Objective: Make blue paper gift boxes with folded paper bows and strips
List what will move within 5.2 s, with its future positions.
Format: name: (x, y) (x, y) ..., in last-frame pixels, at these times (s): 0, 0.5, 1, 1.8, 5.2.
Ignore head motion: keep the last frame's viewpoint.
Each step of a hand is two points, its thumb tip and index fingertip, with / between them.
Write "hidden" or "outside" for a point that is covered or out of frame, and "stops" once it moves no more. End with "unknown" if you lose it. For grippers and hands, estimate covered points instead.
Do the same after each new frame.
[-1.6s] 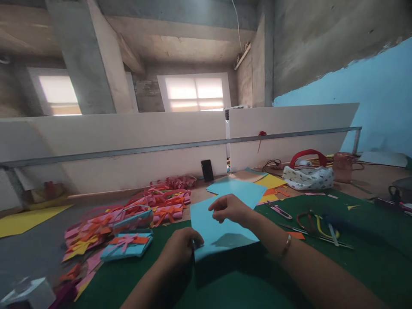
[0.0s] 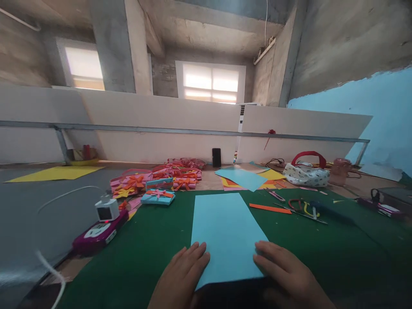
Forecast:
light blue paper sheet: (224, 233) (222, 220) (223, 220) (222, 219) (218, 219)
left hand: (189, 280)/(210, 257) (201, 258)/(203, 261) unknown
right hand: (266, 296)/(256, 267) (258, 243)/(251, 245) (259, 240)/(260, 251) (257, 239)/(261, 246) (257, 241)/(254, 253)

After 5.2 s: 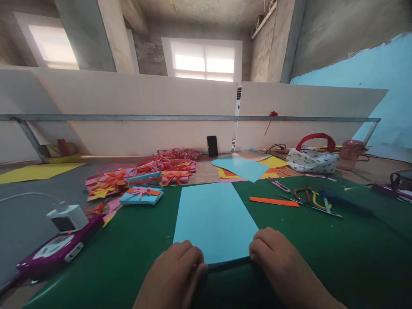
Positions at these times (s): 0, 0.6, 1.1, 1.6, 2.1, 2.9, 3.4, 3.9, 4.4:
left hand: (199, 261)/(201, 273) (198, 257)/(198, 272) (198, 258)/(196, 271) (198, 258)/(195, 267) (204, 257)/(223, 246) unknown
right hand: (261, 249)/(257, 264) (251, 244)/(257, 254) (253, 243)/(255, 246) (239, 261)/(229, 259) (273, 246)/(265, 258) (279, 253)/(263, 255) (282, 251)/(262, 255) (280, 252)/(269, 261) (268, 248)/(266, 261)

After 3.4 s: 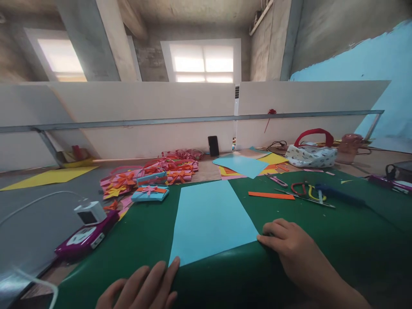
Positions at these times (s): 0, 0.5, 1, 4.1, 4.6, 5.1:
light blue paper sheet: (211, 219) (216, 216) (214, 213) (210, 209) (209, 212) (209, 214)
black and silver craft knife: (319, 203) (319, 203) (319, 203) (319, 203) (313, 202) (358, 237)
right hand: (275, 237)/(257, 241) (273, 238)/(263, 246) (262, 234)/(261, 245) (269, 239)/(251, 227) (329, 206)/(322, 206) (384, 254)/(374, 252)

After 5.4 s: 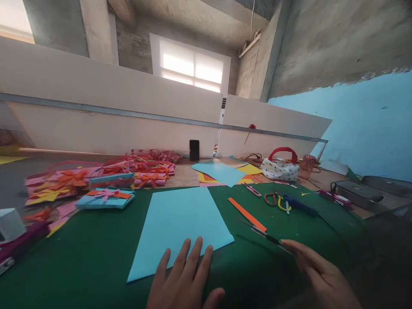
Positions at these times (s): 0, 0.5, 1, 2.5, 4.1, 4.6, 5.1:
black and silver craft knife: (273, 240) (260, 245) (261, 246) (256, 247) (240, 254) (231, 259) (227, 261)
left hand: (219, 288)/(214, 250) (220, 289)/(214, 249) (220, 288)/(214, 249) (236, 288)/(229, 248) unknown
right hand: (297, 258)/(283, 246) (289, 258)/(274, 250) (281, 251)/(272, 249) (277, 252)/(263, 248) (263, 258)/(248, 253) (252, 262)/(238, 258) (249, 265)/(235, 258)

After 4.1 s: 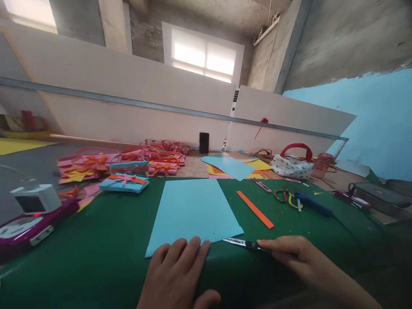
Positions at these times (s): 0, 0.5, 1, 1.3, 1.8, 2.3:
black and silver craft knife: (250, 245) (242, 248) (238, 249) (228, 253) (220, 255) (206, 260)
right hand: (272, 251)/(256, 245) (261, 253)/(246, 248) (258, 255)/(244, 248) (251, 259)/(239, 260) (241, 262)/(231, 269) (225, 268)/(220, 282)

